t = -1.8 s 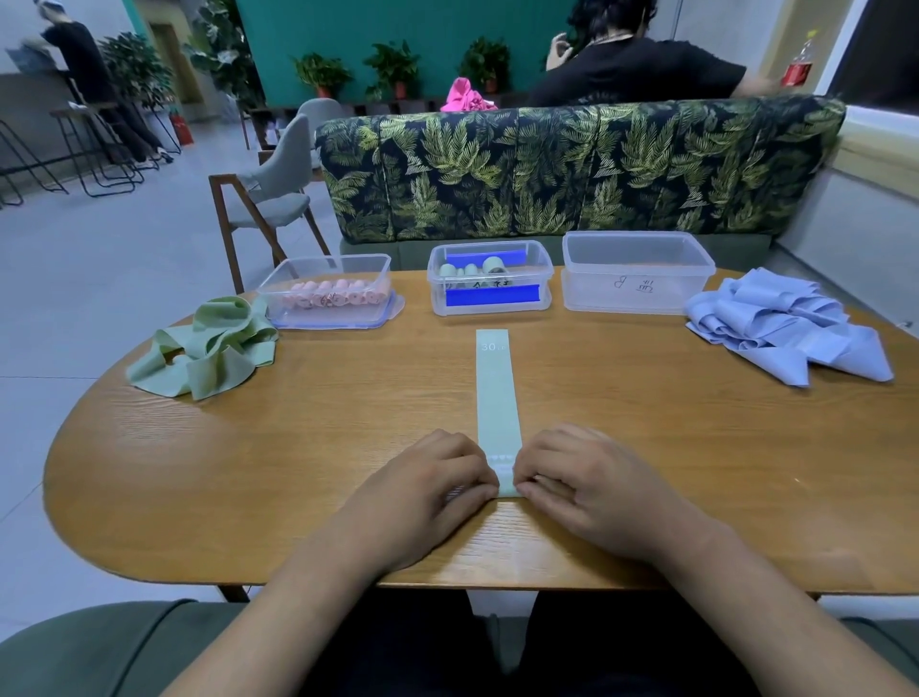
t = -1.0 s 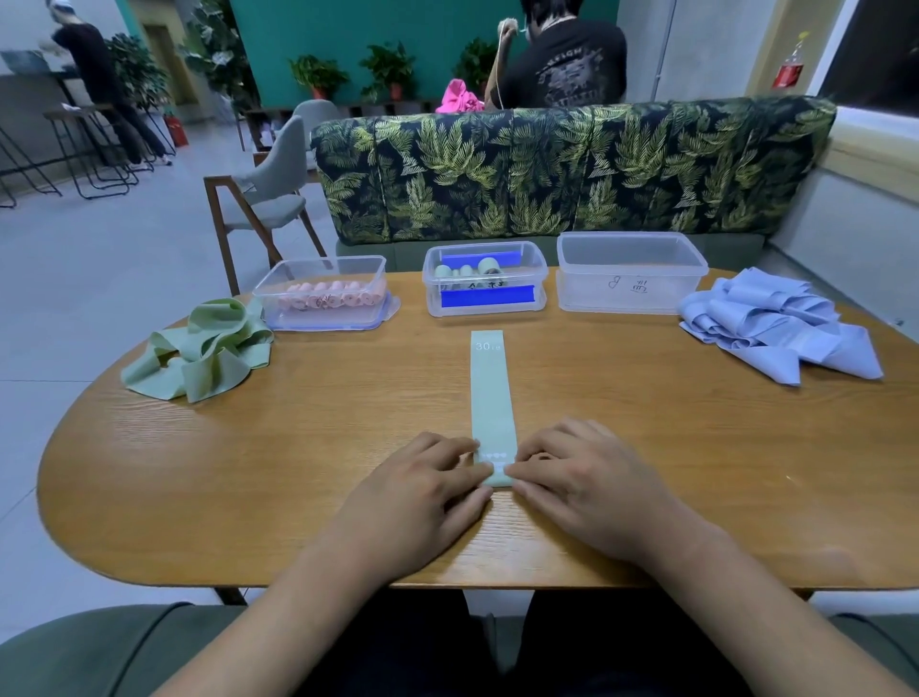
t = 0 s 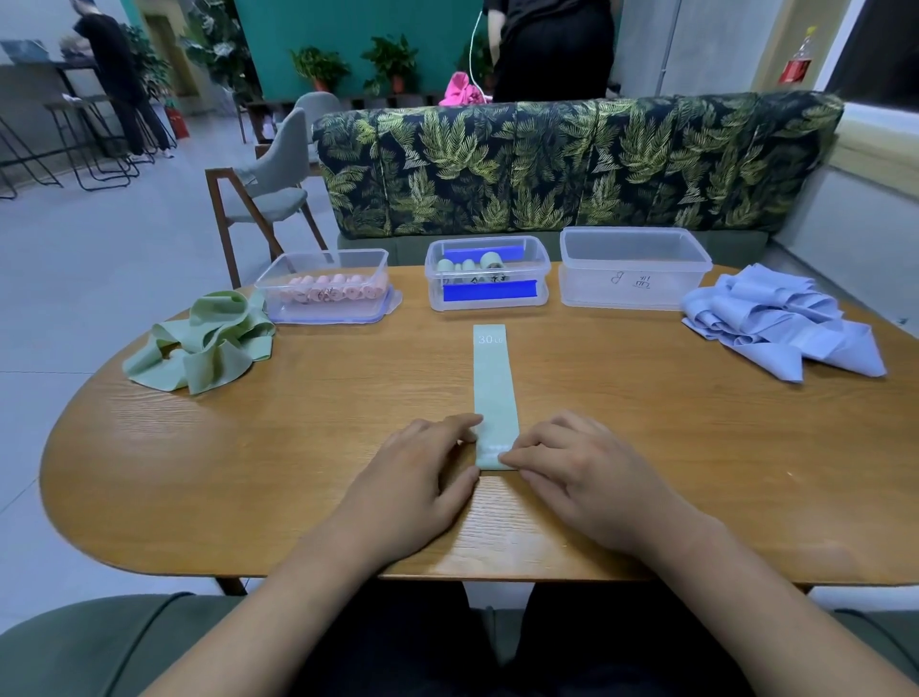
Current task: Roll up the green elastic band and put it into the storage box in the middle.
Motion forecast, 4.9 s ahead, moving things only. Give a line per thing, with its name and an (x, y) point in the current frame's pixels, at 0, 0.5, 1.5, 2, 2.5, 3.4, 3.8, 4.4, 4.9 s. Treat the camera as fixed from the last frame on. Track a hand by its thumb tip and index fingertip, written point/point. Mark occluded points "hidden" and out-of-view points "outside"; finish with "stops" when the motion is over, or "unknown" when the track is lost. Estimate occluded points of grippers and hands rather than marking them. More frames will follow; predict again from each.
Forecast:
green elastic band: (494, 398) (494, 392) (494, 381) (493, 379) (494, 377) (491, 370) (490, 365) (490, 359) (491, 353)
left hand: (476, 467)/(482, 414) (473, 463)/(486, 442) (467, 454)/(488, 426) (464, 421)/(483, 410) (483, 399)/(466, 413) (461, 401)/(478, 389) (484, 409)/(479, 393) (484, 395)/(475, 389) (483, 382)/(481, 379)
right hand: (526, 468)/(505, 460) (523, 454)/(502, 433) (534, 431)/(504, 424) (530, 434)/(508, 429) (524, 429)/(506, 425) (505, 414)/(496, 395) (505, 396)/(497, 394) (517, 393)/(514, 389) (511, 389)/(514, 386)

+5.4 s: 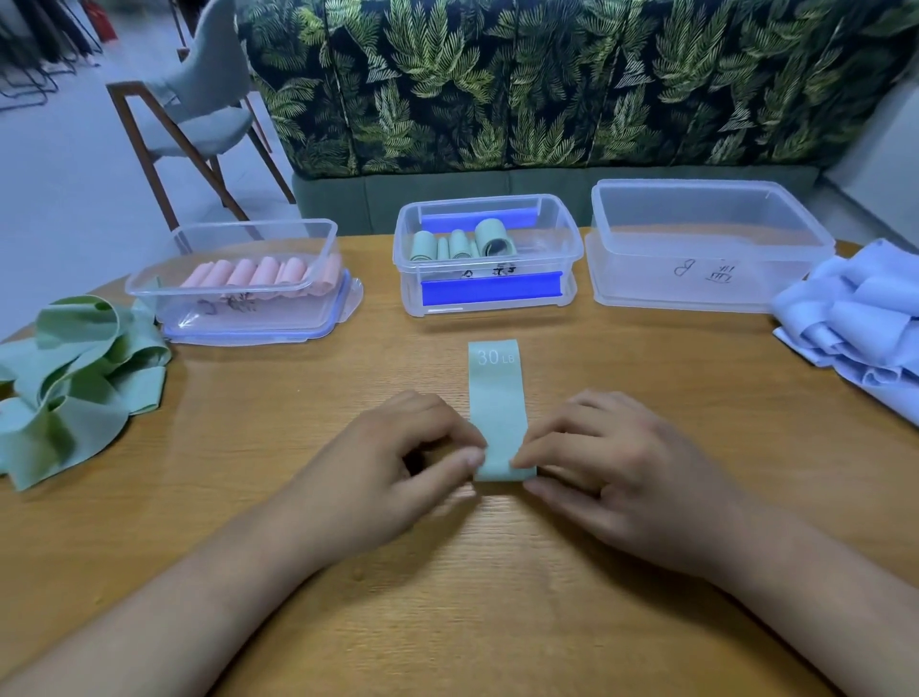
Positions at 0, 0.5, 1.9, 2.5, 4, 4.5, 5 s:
green elastic band: (498, 414) (500, 409) (494, 384) (492, 374) (488, 348) (521, 380) (531, 372)
left hand: (478, 452)/(479, 448) (485, 378)/(463, 383) (492, 396)/(489, 387) (477, 360)/(482, 375) (485, 364)/(477, 339) (506, 372)/(515, 344) (491, 351)/(507, 349)
right hand: (531, 478)/(521, 466) (532, 468)/(519, 452) (522, 434)/(512, 389) (553, 418)/(516, 390) (581, 399)/(537, 361) (543, 385)/(545, 334) (540, 394)/(532, 360)

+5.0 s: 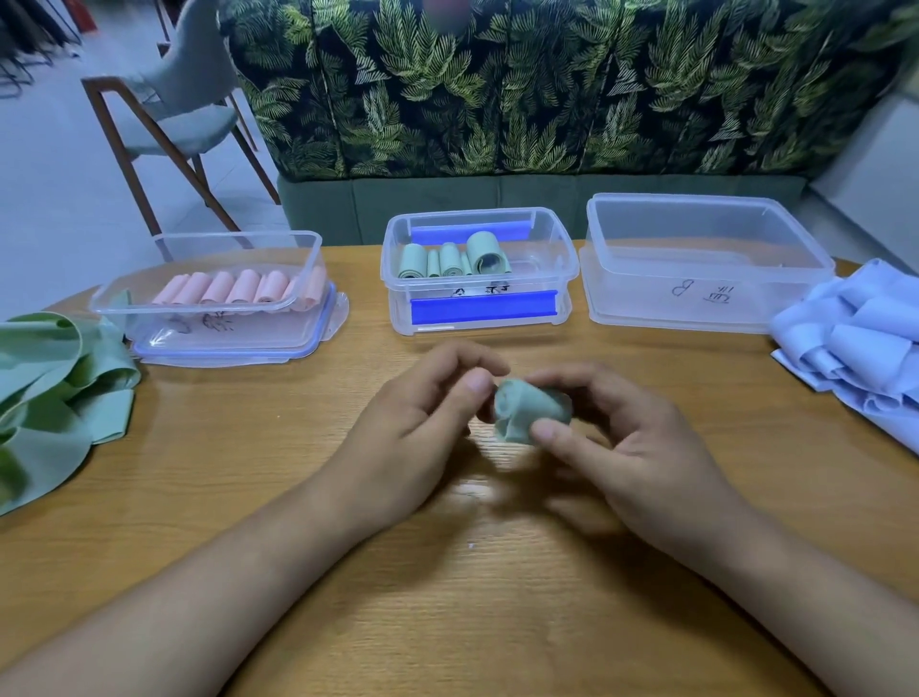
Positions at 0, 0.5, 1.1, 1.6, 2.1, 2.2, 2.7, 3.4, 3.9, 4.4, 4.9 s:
green elastic band: (528, 411) (521, 412) (513, 405) (534, 277) (517, 237) (515, 243) (507, 256) (511, 253) stops
green elastic band: hidden hidden hidden hidden hidden hidden hidden hidden hidden outside (258, 473)
green elastic band: hidden hidden hidden hidden hidden hidden hidden hidden hidden outside (89, 481)
left hand: (485, 383)/(502, 379) (520, 427)/(512, 390) (521, 424)/(500, 387) (406, 317)/(407, 293) (413, 335)/(406, 274) (412, 337)/(404, 273) (401, 345)/(400, 272) (383, 339)/(392, 292) (126, 433)/(142, 410) outside (402, 506)/(406, 432)
right hand: (536, 428)/(528, 392) (546, 400)/(532, 402) (527, 434)/(523, 390) (528, 298)/(543, 252) (538, 240)/(529, 231) (535, 244)/(528, 236) (532, 234)/(524, 244) (517, 257)/(481, 266) (279, 379)/(255, 380) (131, 447)/(91, 410) (435, 440)/(408, 390)

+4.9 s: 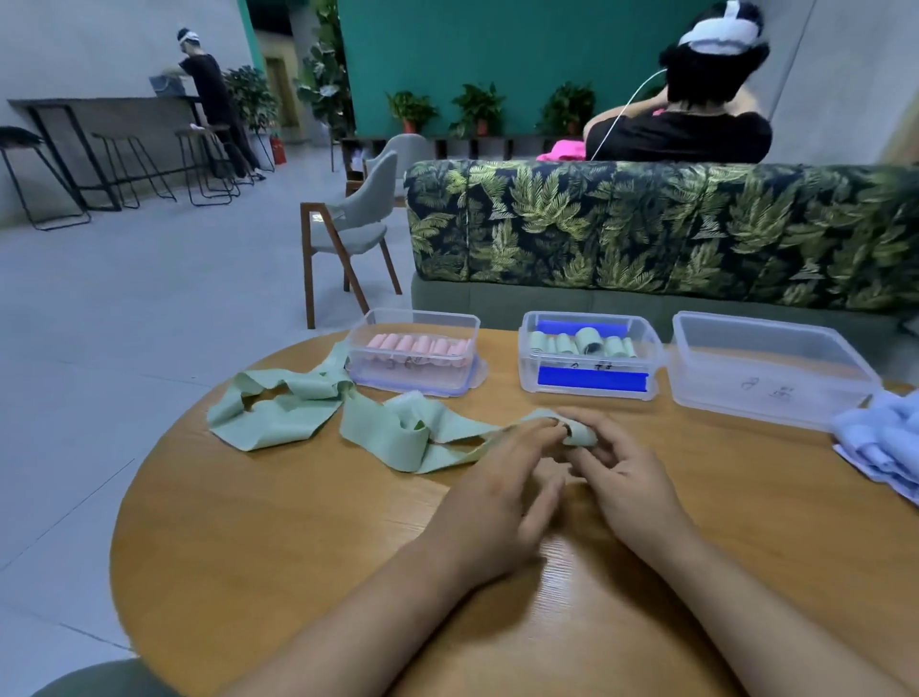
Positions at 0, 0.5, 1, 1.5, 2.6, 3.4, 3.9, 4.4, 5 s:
green elastic band: (481, 437) (582, 492) (576, 452) (591, 454) (616, 474) (601, 463) (607, 498) (598, 522) (611, 542)
green elastic band: (404, 423) (478, 449) (437, 433) (435, 448) (316, 355) (284, 435) stops
left hand: (555, 475)/(561, 432) (475, 471)/(458, 466) (399, 376)/(393, 398) (386, 396)/(370, 394) (315, 379)/(293, 345) (493, 452)/(501, 387) (471, 492)/(487, 471) (517, 496)/(521, 500) (568, 623)/(570, 600)
right hand: (569, 449)/(558, 412) (683, 503)/(652, 487) (699, 497)/(662, 481) (721, 508)/(680, 477) (509, 517)/(494, 489) (697, 523)/(685, 459) (745, 517)/(716, 495) (711, 519)/(676, 489) (674, 652)/(637, 603)

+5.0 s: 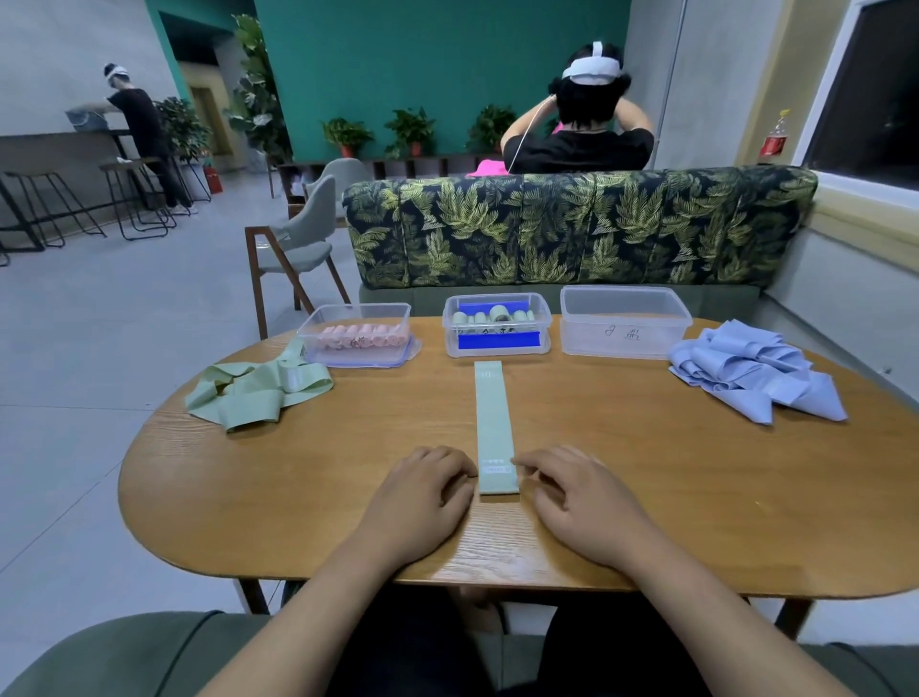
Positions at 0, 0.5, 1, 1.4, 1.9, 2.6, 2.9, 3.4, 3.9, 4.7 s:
green elastic band: (494, 427) (499, 440) (500, 451) (502, 455) (501, 456) (501, 452) (503, 455) (502, 454) (501, 452) (501, 444)
left hand: (470, 484)/(474, 474) (468, 495)/(484, 480) (494, 529)/(497, 508) (498, 538)/(493, 494) (496, 542)/(495, 500) (493, 520)/(499, 510) (495, 525)/(498, 522) (496, 529)/(497, 520) (494, 526)/(501, 508) (485, 512)/(496, 495)
right hand: (536, 486)/(516, 466) (531, 506)/(525, 507) (522, 524)/(521, 517) (520, 533)/(525, 511) (520, 537)/(520, 516) (525, 512)/(523, 515) (523, 524)/(523, 528) (524, 523)/(519, 526) (535, 521)/(517, 516) (534, 507)/(510, 488)

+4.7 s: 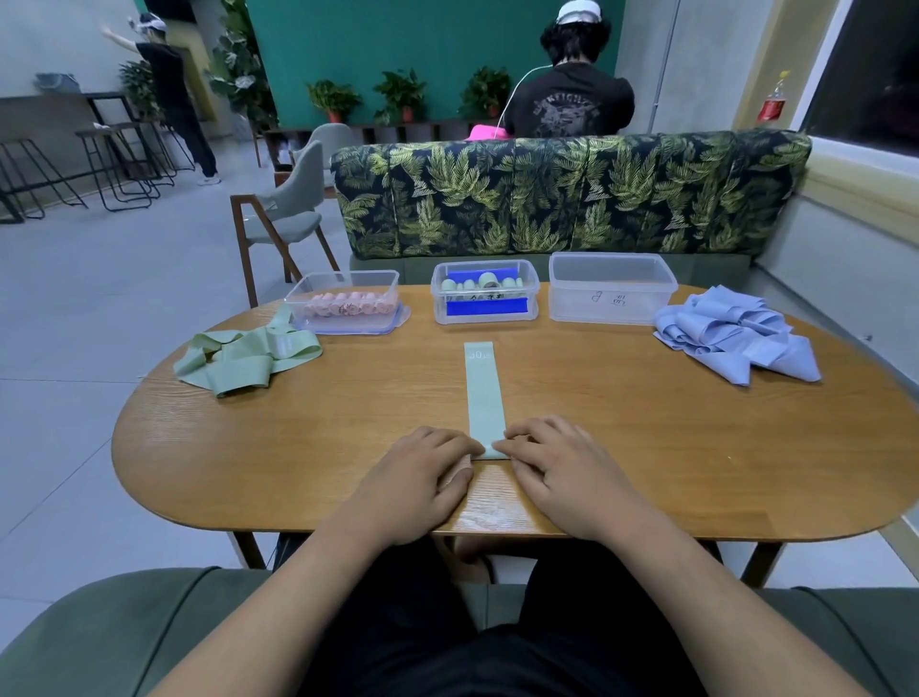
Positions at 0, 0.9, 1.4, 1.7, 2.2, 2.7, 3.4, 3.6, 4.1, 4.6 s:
green elastic band: (484, 401) (483, 393) (483, 387) (482, 385) (481, 383) (481, 375) (480, 371) (480, 367) stops
left hand: (469, 466)/(479, 450) (468, 462)/(475, 432) (474, 442)/(475, 412) (472, 440)/(474, 408) (467, 428)/(476, 416) (483, 410)/(476, 406) (479, 406)/(483, 392) (477, 395)/(475, 376) (470, 396)/(475, 385) (469, 393)/(473, 379)
right hand: (516, 460)/(494, 444) (520, 449)/(497, 426) (519, 430)/(500, 406) (526, 431)/(501, 422) (513, 424)/(497, 416) (499, 411)/(498, 401) (497, 409)/(497, 395) (498, 403)/(498, 392) (496, 388)/(497, 386) (499, 392)/(499, 382)

